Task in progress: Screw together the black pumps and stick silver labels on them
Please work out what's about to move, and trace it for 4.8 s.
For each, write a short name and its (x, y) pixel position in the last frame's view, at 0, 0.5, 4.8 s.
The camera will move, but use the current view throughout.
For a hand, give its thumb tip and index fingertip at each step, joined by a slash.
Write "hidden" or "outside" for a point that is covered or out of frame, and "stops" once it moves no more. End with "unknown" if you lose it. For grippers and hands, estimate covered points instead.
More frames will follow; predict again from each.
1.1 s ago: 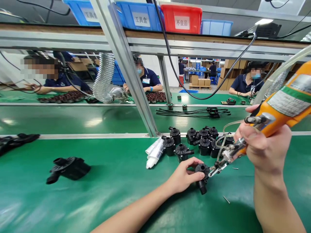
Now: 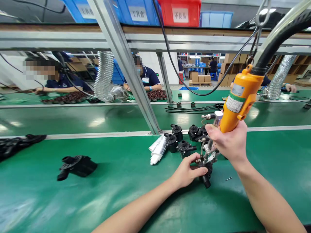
orange electric screwdriver: (237, 104) (277, 101) hidden
black pump: (205, 173) (207, 173) (197, 172)
left hand: (209, 171)/(205, 164) (207, 178)/(204, 162) (209, 183)/(203, 168)
right hand: (206, 126)/(220, 122) (234, 123)/(245, 114) unknown

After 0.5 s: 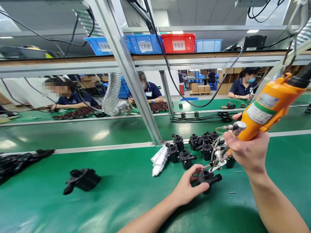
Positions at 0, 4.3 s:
black pump: (207, 180) (197, 178)

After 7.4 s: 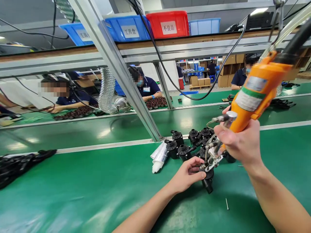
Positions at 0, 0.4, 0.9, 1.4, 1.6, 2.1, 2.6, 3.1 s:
orange electric screwdriver: (250, 97) (228, 105) (268, 99) (258, 98) (262, 98) (261, 99) (259, 101) (238, 102)
left hand: (207, 175)/(206, 164) (208, 175)/(206, 163) (207, 182)/(202, 167) (207, 182)/(205, 167) stops
right hand: (212, 126)/(224, 116) (198, 132)/(217, 129) (223, 124)/(237, 113) (217, 128)/(228, 115) (219, 128)/(230, 115) (216, 129)/(228, 116) (216, 129)/(229, 116) (202, 133)/(219, 125)

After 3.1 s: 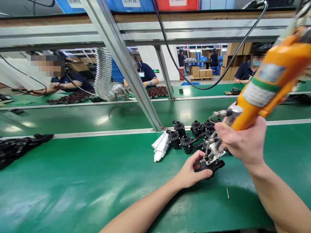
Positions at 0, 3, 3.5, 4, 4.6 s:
orange electric screwdriver: (260, 91) hidden hidden (269, 100) (281, 92)
black pump: (208, 166) hidden hidden (198, 176) (203, 170)

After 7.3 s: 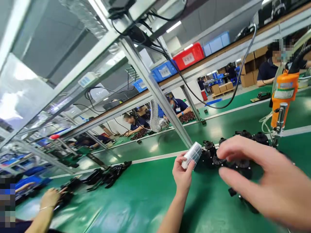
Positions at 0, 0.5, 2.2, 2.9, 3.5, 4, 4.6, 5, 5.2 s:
black pump: (247, 199) (247, 199) (247, 199) (247, 199) (247, 199) (247, 199) (247, 199) (249, 194) (245, 190)
curled sheet of silver labels: (192, 155) (193, 161) (199, 173) (197, 169) (201, 173) (208, 177) (198, 174) stops
small silver label: hidden hidden hidden hidden hidden hidden (262, 156) (261, 180) (256, 193)
small silver label: hidden hidden hidden hidden hidden hidden hidden (256, 145) (246, 153)
left hand: (193, 160)/(187, 161) (191, 162)/(188, 156) (194, 166)/(198, 162) (187, 164)/(187, 160) (188, 165)/(188, 158) (194, 170)/(195, 161) (256, 231)/(245, 189) (261, 203)/(251, 176) (246, 181)/(246, 173)
right hand: (217, 158)/(218, 151) (202, 160)/(200, 156) (201, 162)/(196, 152) (200, 161)/(190, 147) (198, 164)/(200, 133) (201, 170)/(203, 139) (269, 156)/(278, 135) (272, 173)/(271, 147) (263, 184)/(259, 155)

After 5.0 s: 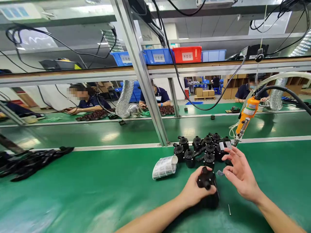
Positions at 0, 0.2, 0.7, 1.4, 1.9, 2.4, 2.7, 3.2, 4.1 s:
black pump: (209, 161) (209, 161) (209, 161) (209, 161) (209, 161) (209, 161) (212, 166) (206, 173) (207, 175)
black pump: (208, 186) (205, 183) (206, 187) (206, 186) (206, 185) (204, 202) stops
small silver label: (220, 173) (214, 183) (208, 190) (207, 190) (208, 191) hidden hidden hidden hidden
small silver label: (222, 146) (213, 152) (207, 156) hidden hidden hidden hidden (219, 165) (207, 176)
left hand: (216, 192)/(212, 172) (208, 175)/(209, 170) (213, 179)/(212, 176) (213, 180)/(213, 176) (211, 184)/(211, 174) (193, 199)/(207, 180) (204, 188)/(203, 162) (204, 179)/(204, 159) (204, 180)/(205, 159)
right hand: (228, 168)/(231, 148) (220, 176)/(222, 154) (213, 185)/(213, 161) (213, 186)/(212, 162) (209, 190)/(210, 160) (215, 168)/(218, 150) (208, 172)/(215, 151) (216, 165)/(221, 152) (211, 172)/(216, 155)

